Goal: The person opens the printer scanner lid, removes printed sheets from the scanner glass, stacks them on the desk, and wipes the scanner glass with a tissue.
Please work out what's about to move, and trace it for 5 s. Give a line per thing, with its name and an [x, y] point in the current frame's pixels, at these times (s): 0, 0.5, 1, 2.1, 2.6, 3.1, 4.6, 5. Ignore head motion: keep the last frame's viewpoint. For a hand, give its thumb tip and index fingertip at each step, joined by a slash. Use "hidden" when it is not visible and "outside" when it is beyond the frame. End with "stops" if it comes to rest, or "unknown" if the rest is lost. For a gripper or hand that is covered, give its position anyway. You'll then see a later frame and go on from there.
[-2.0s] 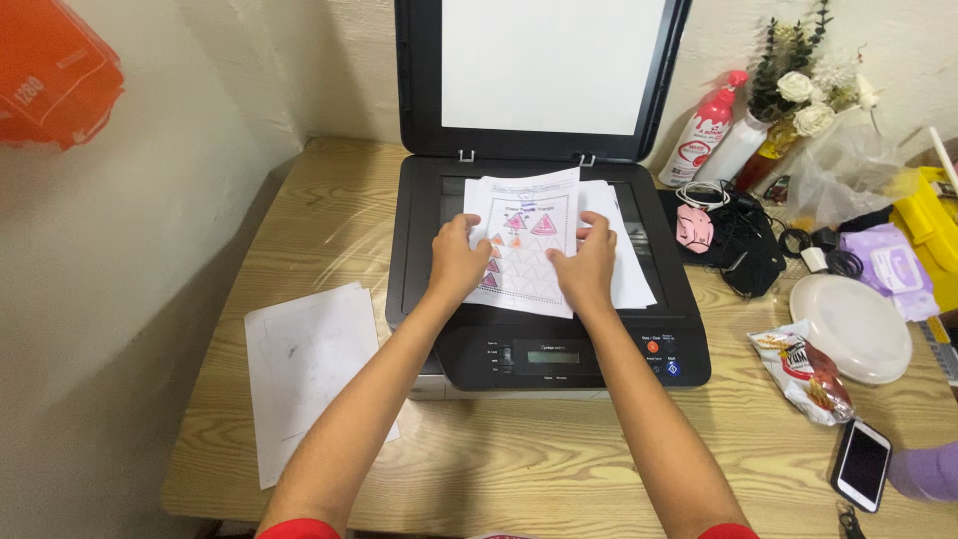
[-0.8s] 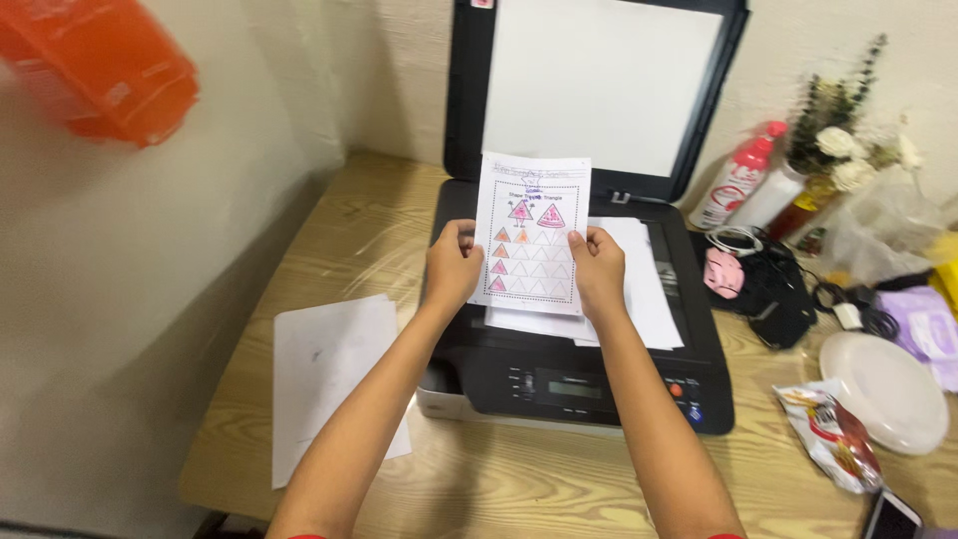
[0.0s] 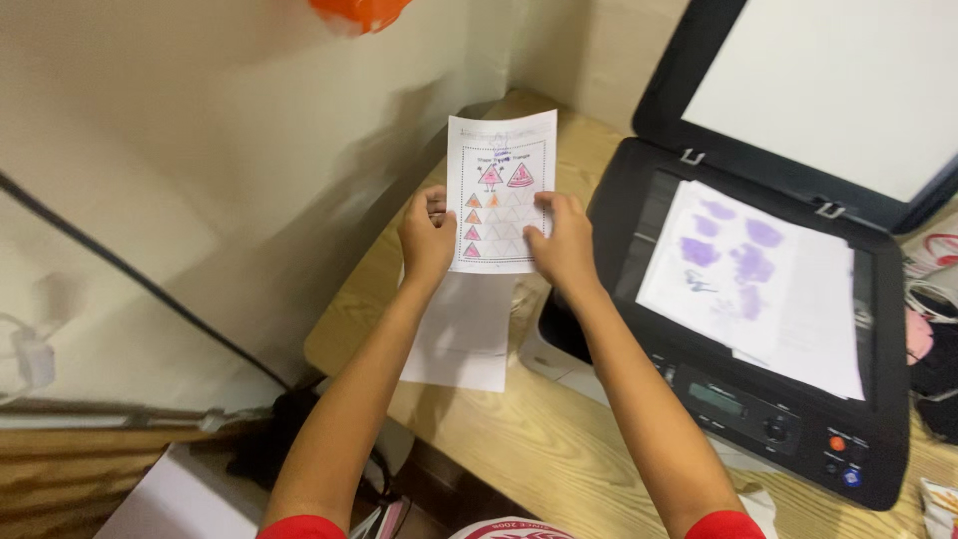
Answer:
triangle worksheet: [500, 193] [457, 264] [456, 298] [463, 311] stops
sheet with purple blotches: [724, 264] [724, 264] [724, 264] [724, 264] [721, 263] [731, 254] [821, 251] [819, 254]
left hand: [451, 213]/[446, 193] [417, 291]/[417, 274] [437, 338]/[426, 316] [650, 255]/[656, 238] [684, 259]/[687, 232] [686, 254]/[687, 227] [709, 266]/[701, 232] [720, 257]/[707, 229]
right hand: [531, 229]/[541, 198] [485, 297]/[486, 275] [479, 340]/[476, 308] [718, 256]/[747, 234] [742, 282]/[805, 272] [741, 274]/[798, 262] [815, 275]/[830, 261] [824, 265]/[821, 270]

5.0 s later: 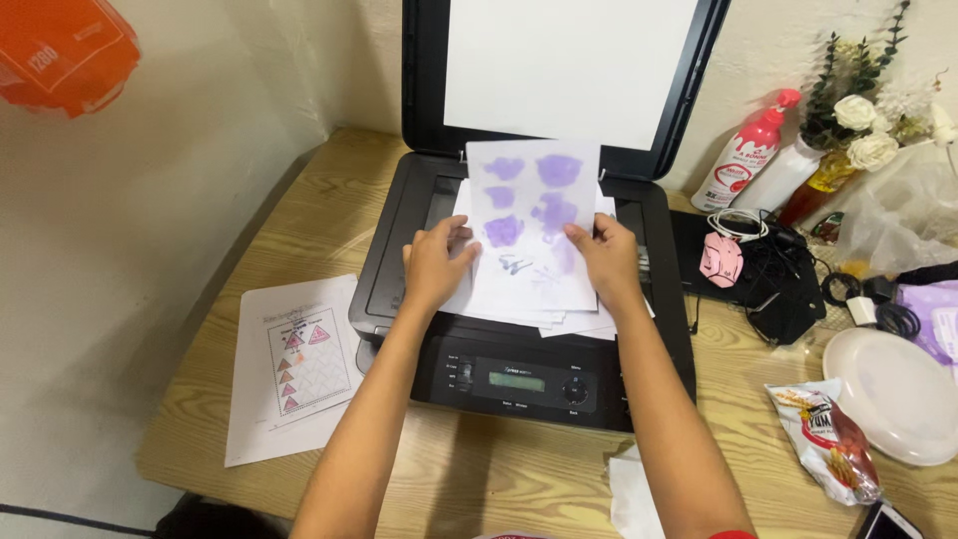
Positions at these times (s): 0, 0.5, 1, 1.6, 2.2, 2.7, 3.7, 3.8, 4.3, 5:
sheet with purple blotches: [531, 225] [525, 224] [426, 217] [259, 243] [262, 299] [281, 344] [293, 356] stops
left hand: [479, 247]/[465, 223] [467, 225]/[463, 229] [365, 224]/[362, 226] [222, 283]/[215, 253] [227, 339]/[223, 315] [257, 375]/[259, 362] [302, 268]/[295, 251] [320, 253]/[315, 235] [423, 235]/[421, 223] [481, 260]/[463, 227]
right hand: [565, 229]/[569, 234] [562, 230]/[563, 233] [474, 228]/[482, 205] [299, 261]/[299, 233] [298, 323]/[290, 300] [322, 356]/[312, 347] [279, 292]/[274, 264] [294, 281]/[287, 255] [494, 246]/[496, 234] [549, 256]/[569, 230]

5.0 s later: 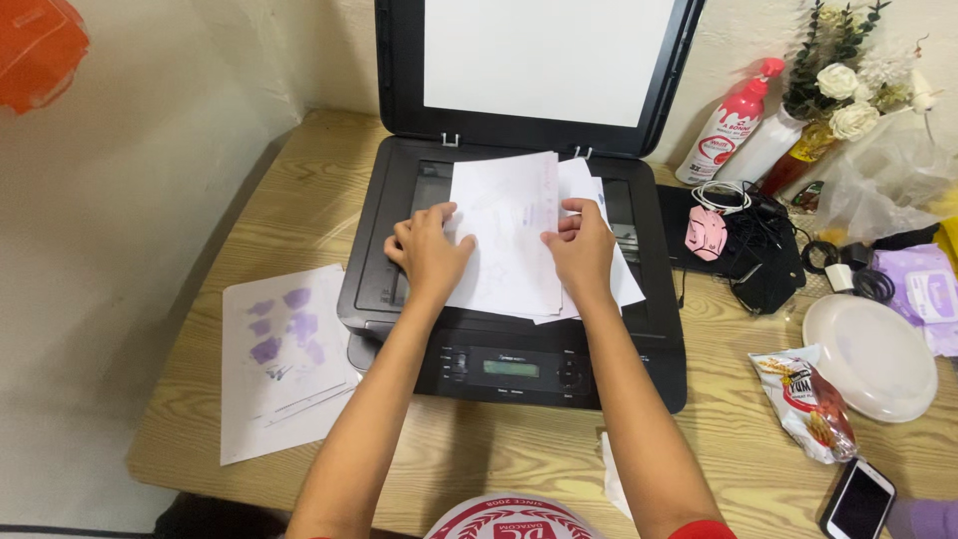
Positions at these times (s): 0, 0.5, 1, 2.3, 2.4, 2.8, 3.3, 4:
white sheet with pink writing along its edge: [504, 234] [510, 226] [491, 209] [218, 288] [225, 297] [259, 326] [297, 344] [301, 353]
left hand: [473, 243]/[452, 210] [467, 232]/[455, 216] [434, 219]/[429, 209] [161, 334]/[143, 312] [170, 337]/[155, 322] [221, 365]/[221, 346] [271, 380]/[263, 365] [329, 236]/[330, 219]
right hand: [542, 236]/[562, 209] [566, 219]/[569, 211] [535, 221]/[550, 184] [268, 291]/[263, 259] [281, 299]/[273, 264] [308, 324]/[295, 299] [330, 372]/[329, 354] [337, 272]/[327, 239]

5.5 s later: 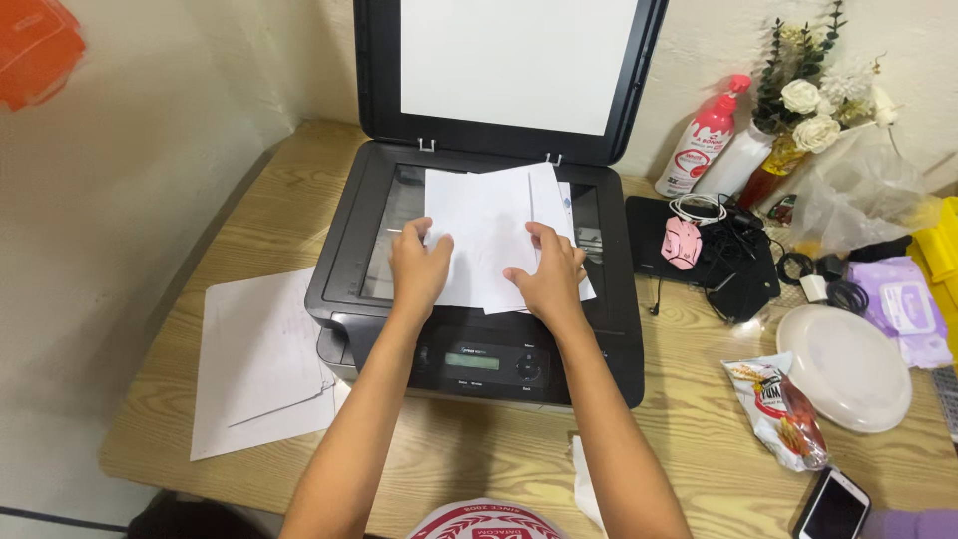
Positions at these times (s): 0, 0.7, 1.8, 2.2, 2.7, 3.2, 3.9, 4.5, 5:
white sheet with faint red mark: [479, 240] [475, 243] [359, 219] [238, 236] [188, 274] [227, 311] [241, 336] [263, 355] [263, 355]
left hand: [449, 240]/[426, 220] [447, 253]/[418, 238] [302, 242]/[294, 224] [179, 268]/[173, 247] [143, 316]/[133, 286] [188, 347]/[186, 318] [215, 352]/[202, 328] [323, 234]/[321, 212] [463, 260]/[465, 238]
right hand: [506, 277]/[530, 229] [513, 246]/[530, 216] [410, 220]/[417, 204] [288, 234]/[296, 209] [234, 267]/[233, 260] [271, 313]/[264, 299] [258, 334]/[257, 304] [340, 211]/[338, 194] [528, 253]/[549, 236]

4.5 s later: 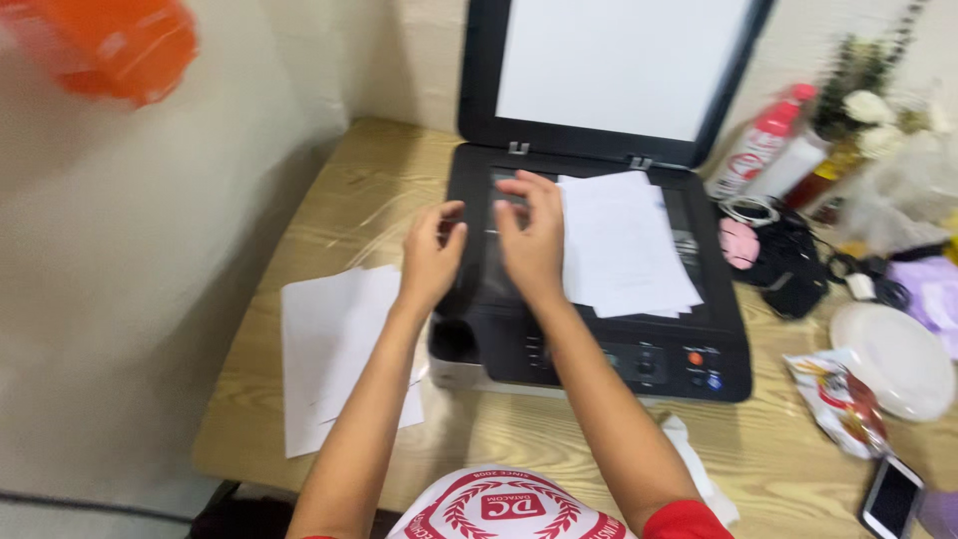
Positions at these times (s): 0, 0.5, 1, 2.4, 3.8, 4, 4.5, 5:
plain white sheet: [629, 244] [629, 244] [620, 239] [670, 213] [317, 260] [317, 284] [335, 335] [356, 349]
left hand: [461, 228]/[458, 207] [594, 256]/[595, 235] [602, 267]/[599, 242] [615, 260]/[605, 248] [283, 316]/[279, 313] [286, 335]/[282, 333] [308, 381]/[301, 374] [331, 289]/[315, 278]
right hand: [502, 207]/[502, 190] [650, 250]/[669, 234] [652, 264]/[676, 238] [701, 243]/[706, 244] [362, 286]/[357, 267] [364, 308]/[357, 293] [380, 353]/[372, 339] [361, 319]/[350, 296]

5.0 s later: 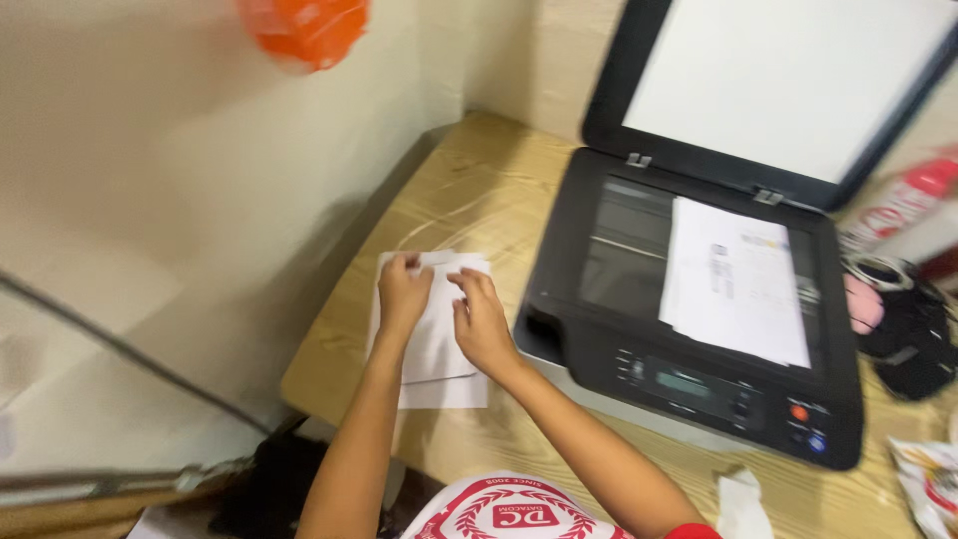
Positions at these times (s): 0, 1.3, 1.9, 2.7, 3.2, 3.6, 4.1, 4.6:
sheet with black logo and colored icons: [737, 280] [737, 280] [746, 280] [759, 270] [737, 253] [651, 224] [493, 211] [412, 265]
left hand: [429, 269]/[416, 256] [718, 310]/[715, 282] [720, 311]/[717, 284] [727, 310]/[701, 262] [691, 278]/[683, 246] [608, 254]/[599, 219] [448, 252]/[435, 222] [380, 288]/[371, 271]
right hand: [460, 303]/[454, 279] [767, 320]/[804, 298] [800, 322]/[836, 293] [819, 319]/[844, 301] [790, 298]/[816, 279] [700, 267]/[724, 242] [541, 249]/[552, 219] [449, 306]/[441, 280]

